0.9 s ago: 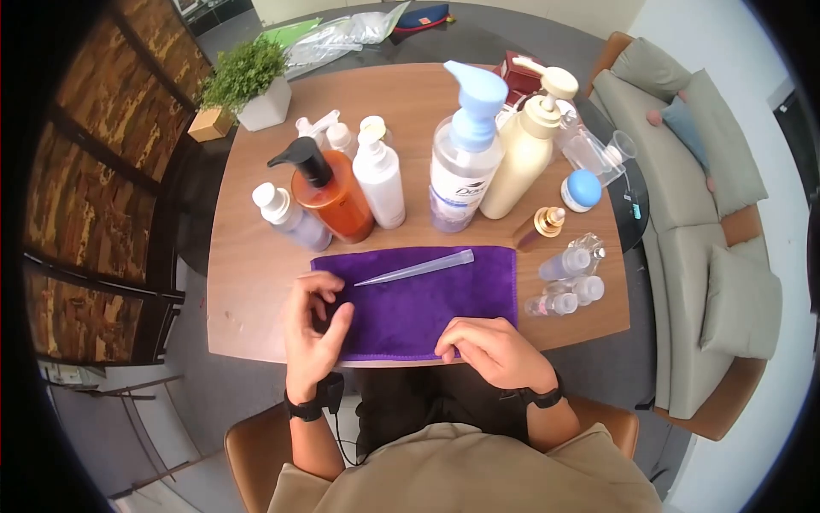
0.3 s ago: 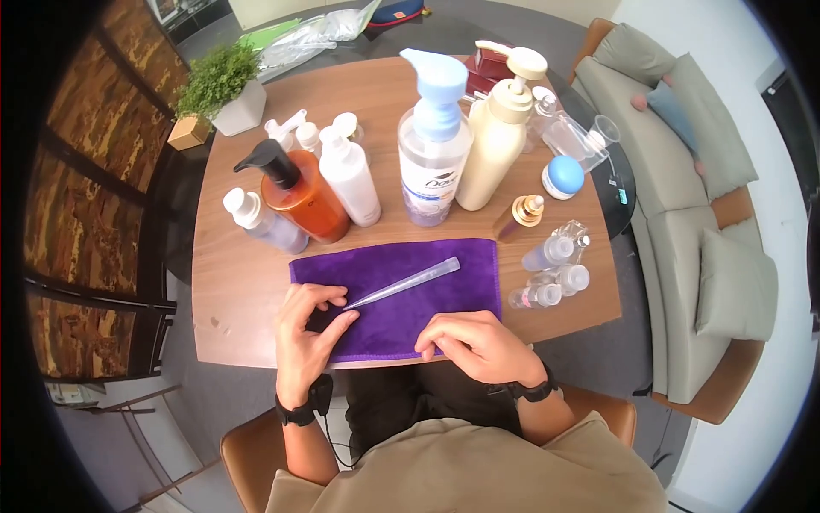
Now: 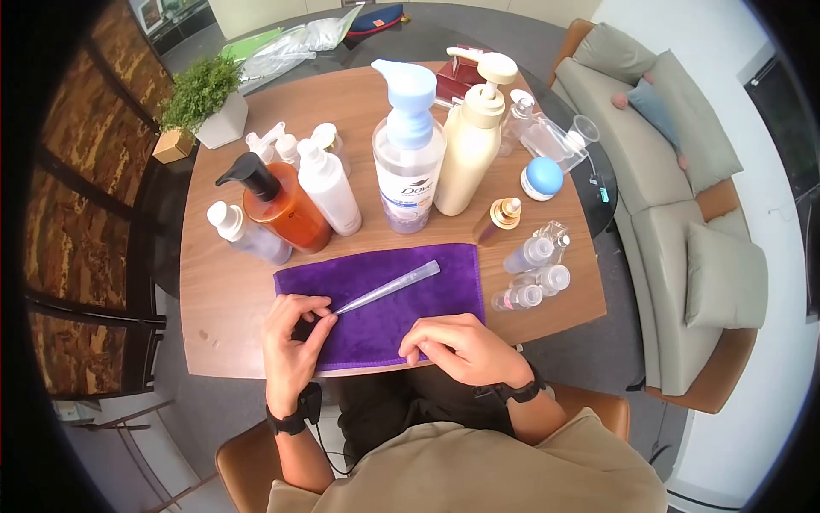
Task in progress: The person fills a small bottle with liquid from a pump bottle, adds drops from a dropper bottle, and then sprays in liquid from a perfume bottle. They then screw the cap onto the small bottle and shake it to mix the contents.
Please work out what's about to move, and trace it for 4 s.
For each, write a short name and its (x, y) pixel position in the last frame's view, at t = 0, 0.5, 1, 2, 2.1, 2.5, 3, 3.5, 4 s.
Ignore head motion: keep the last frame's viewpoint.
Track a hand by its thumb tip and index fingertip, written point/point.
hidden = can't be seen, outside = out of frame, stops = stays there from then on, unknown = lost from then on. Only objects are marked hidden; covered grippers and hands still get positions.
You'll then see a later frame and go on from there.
small clear bottle with pink label: (516, 299) (516, 299) (516, 299) (516, 299) (516, 299) (514, 303) (484, 327) (356, 336) (356, 332)
left hand: (333, 322)/(326, 305) (329, 317)/(321, 298) (312, 311)/(305, 319) (301, 314)/(303, 310) (301, 313)/(303, 309) (300, 314)/(303, 309) (312, 320)/(308, 312) (348, 365)/(333, 322) (347, 360)/(330, 318)
right hand: (422, 344)/(410, 351) (422, 342)/(410, 349) (421, 342)/(410, 351) (508, 310)/(521, 272) (506, 313)/(516, 280) (505, 317)/(512, 290) (484, 335)/(505, 316) (370, 350)/(373, 322) (380, 333)/(383, 319)

